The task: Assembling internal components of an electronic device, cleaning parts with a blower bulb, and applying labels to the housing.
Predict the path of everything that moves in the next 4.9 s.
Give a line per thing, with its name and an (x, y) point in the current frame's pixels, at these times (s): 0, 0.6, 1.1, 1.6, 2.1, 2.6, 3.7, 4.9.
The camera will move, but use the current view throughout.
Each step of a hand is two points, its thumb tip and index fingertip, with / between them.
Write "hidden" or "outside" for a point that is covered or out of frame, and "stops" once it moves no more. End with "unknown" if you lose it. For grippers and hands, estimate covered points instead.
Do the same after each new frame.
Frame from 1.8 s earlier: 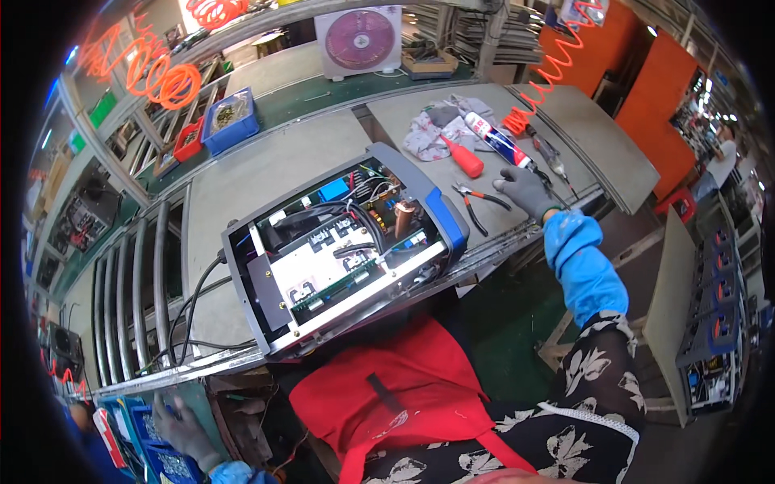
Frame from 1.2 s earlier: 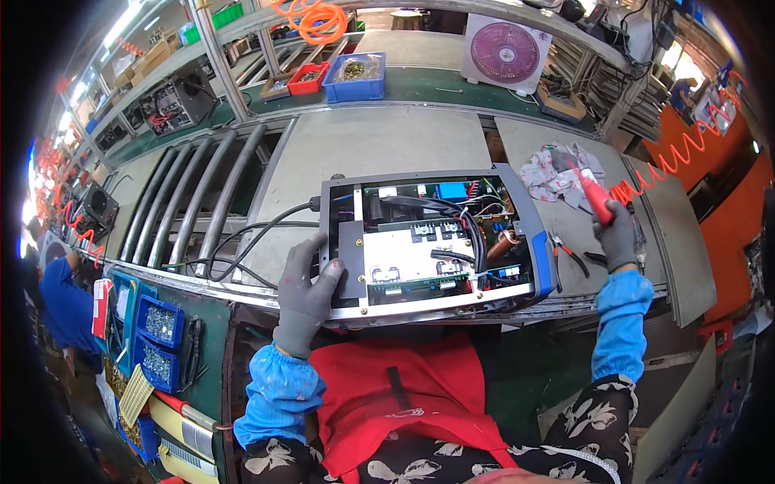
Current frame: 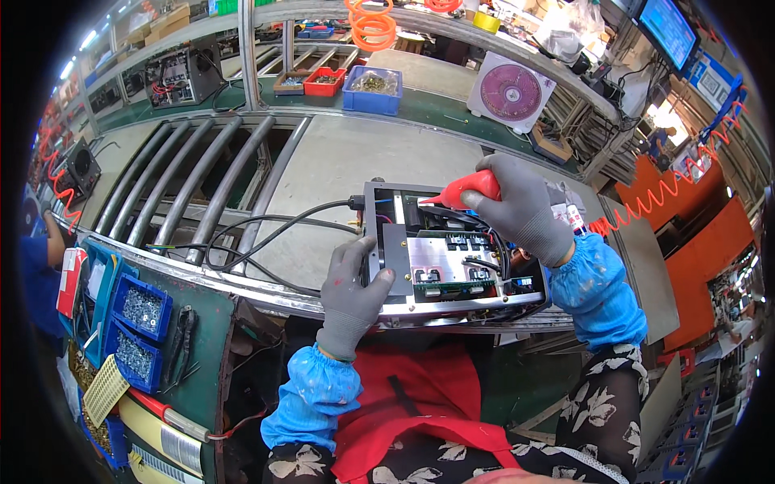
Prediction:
red squeeze bottle with nozzle: (466, 191) (468, 188) (466, 185) (472, 187) (478, 188) (508, 186) (507, 190) (546, 209)
right hand: (467, 197)/(480, 170) (466, 195)/(480, 171) (465, 191)/(479, 169) (470, 193)/(485, 172) (474, 193)/(488, 172) (503, 188)/(516, 169) (503, 192)/(516, 175) (544, 210)/(556, 201)

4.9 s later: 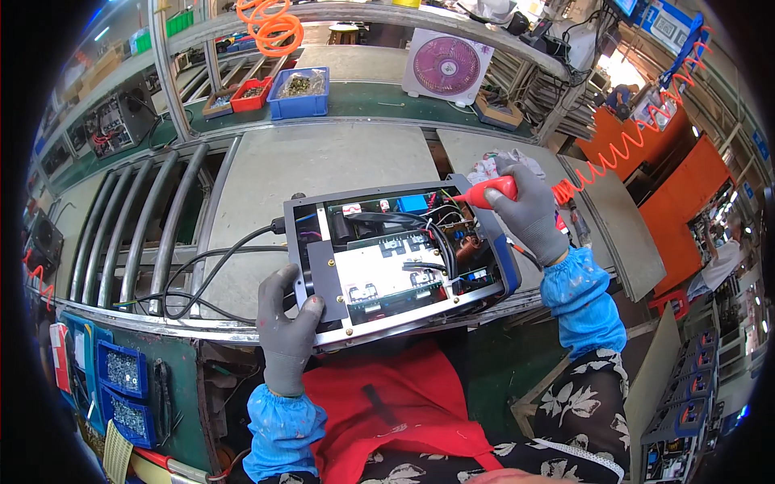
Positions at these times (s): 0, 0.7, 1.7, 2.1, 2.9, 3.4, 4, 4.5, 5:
red squeeze bottle with nozzle: (489, 192) (486, 195) (476, 215) (514, 207) (507, 199) (531, 217) (524, 236) (513, 226) (515, 229)
open electronic device chassis: (395, 259) (394, 259) (393, 260) (390, 259) (391, 259) (383, 260) (375, 258) (390, 247) (390, 247)
left hand: (313, 303)/(293, 271) (313, 303)/(294, 271) (313, 302)/(294, 270) (309, 312)/(289, 279) (306, 314)/(286, 280) (301, 313)/(281, 280) (286, 317)/(263, 287) (353, 299)/(361, 260) (415, 281)/(439, 263)
right hand: (490, 192)/(503, 179) (484, 195)/(498, 176) (476, 221)/(483, 205) (517, 209)/(530, 190) (510, 198)/(517, 180) (554, 214)/(550, 196) (534, 243)/(543, 225) (520, 234)/(528, 210) (524, 241)/(531, 216)

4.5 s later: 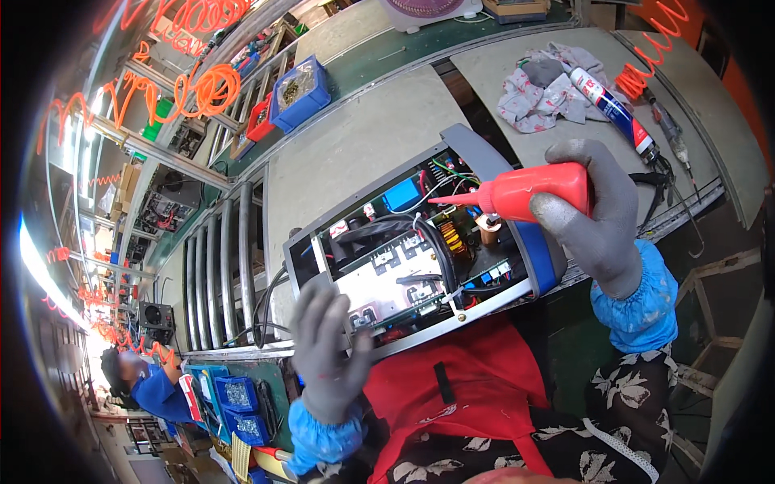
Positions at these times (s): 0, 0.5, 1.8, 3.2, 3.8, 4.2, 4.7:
red squeeze bottle with nozzle: (530, 194) (535, 198) (499, 219) (567, 297) (572, 296) (573, 291) (578, 295)
left hand: (355, 329)/(343, 296) (425, 291)/(452, 260) (428, 301)/(445, 264) (386, 334)/(382, 324) stops
right hand: (544, 206)/(552, 157) (553, 215)/(562, 165) (503, 231)/(517, 192) (576, 308)/(595, 263) (580, 305)/(601, 264) (581, 298)/(602, 259) (585, 301)/(608, 265)

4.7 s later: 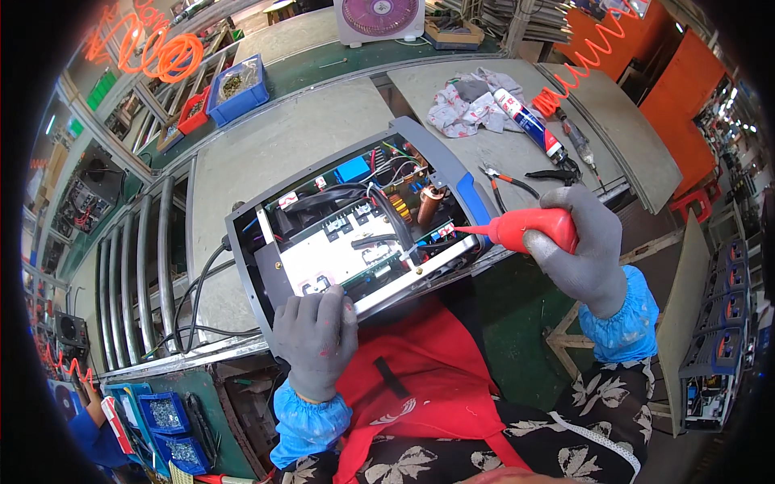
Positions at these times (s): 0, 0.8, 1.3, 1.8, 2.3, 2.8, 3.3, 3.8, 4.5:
red squeeze bottle with nozzle: (527, 230) (521, 234) (565, 215) (569, 210) (454, 146) (413, 126) stops
open electronic device chassis: (356, 234) (356, 234) (359, 232) (335, 191) (332, 167) (322, 159) stops
left hand: (343, 303)/(338, 292) (346, 305)/(339, 293) (347, 316)/(345, 295) (276, 190)/(268, 167) (275, 160)/(269, 142) stops
right hand: (532, 236)/(546, 202) (526, 241)/(542, 206) (595, 221)/(596, 193) (597, 219)/(605, 192) (451, 160)/(485, 128) (412, 149)/(428, 117) (412, 146)/(429, 116) (416, 148)/(435, 118) (416, 153)/(437, 118)

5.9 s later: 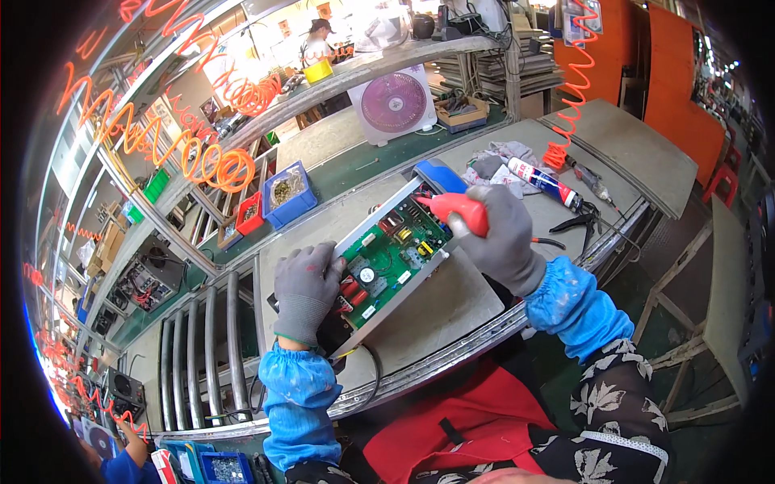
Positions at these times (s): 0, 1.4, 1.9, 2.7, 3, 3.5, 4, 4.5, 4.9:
red squeeze bottle with nozzle: (457, 212) (454, 239) (455, 241) (458, 238) (457, 240) (466, 238) (485, 242) (474, 237) (482, 230)
right hand: (457, 215)/(472, 193) (455, 259)/(463, 230) (454, 261)/(464, 234) (458, 256)/(469, 231) (457, 258)/(468, 235) (466, 253)/(482, 230) (486, 251)/(501, 230) (472, 246)/(485, 218) (480, 234)/(493, 211)

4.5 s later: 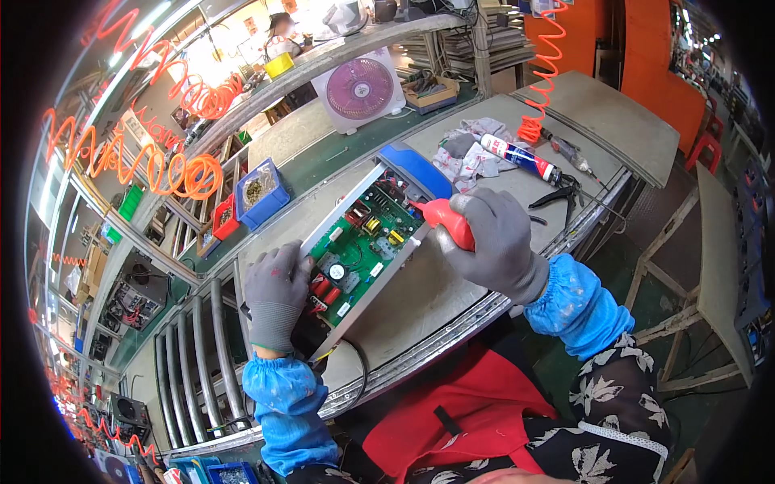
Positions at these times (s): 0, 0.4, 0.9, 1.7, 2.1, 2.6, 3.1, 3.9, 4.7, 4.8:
red squeeze bottle with nozzle: (446, 221) (454, 213) (459, 217) (462, 219) (456, 225) (458, 226) (463, 222) (423, 231) (456, 222) (457, 214)
left hand: (307, 261)/(298, 248) (306, 262)/(296, 246) (304, 264)/(296, 250) (303, 263)/(293, 249) (303, 264)/(295, 250) (303, 265)/(294, 250) (303, 264)/(296, 251) (312, 262)/(303, 250) (311, 239)/(302, 231) (304, 239)/(295, 231)
right hand: (445, 231)/(455, 200) (452, 217)/(464, 192) (455, 223)/(471, 198) (462, 229)/(477, 202) (454, 234)/(471, 207) (456, 235)/(474, 210) (462, 230)/(477, 204) (426, 240)/(428, 218) (460, 223)/(472, 202) (461, 217)/(475, 191)

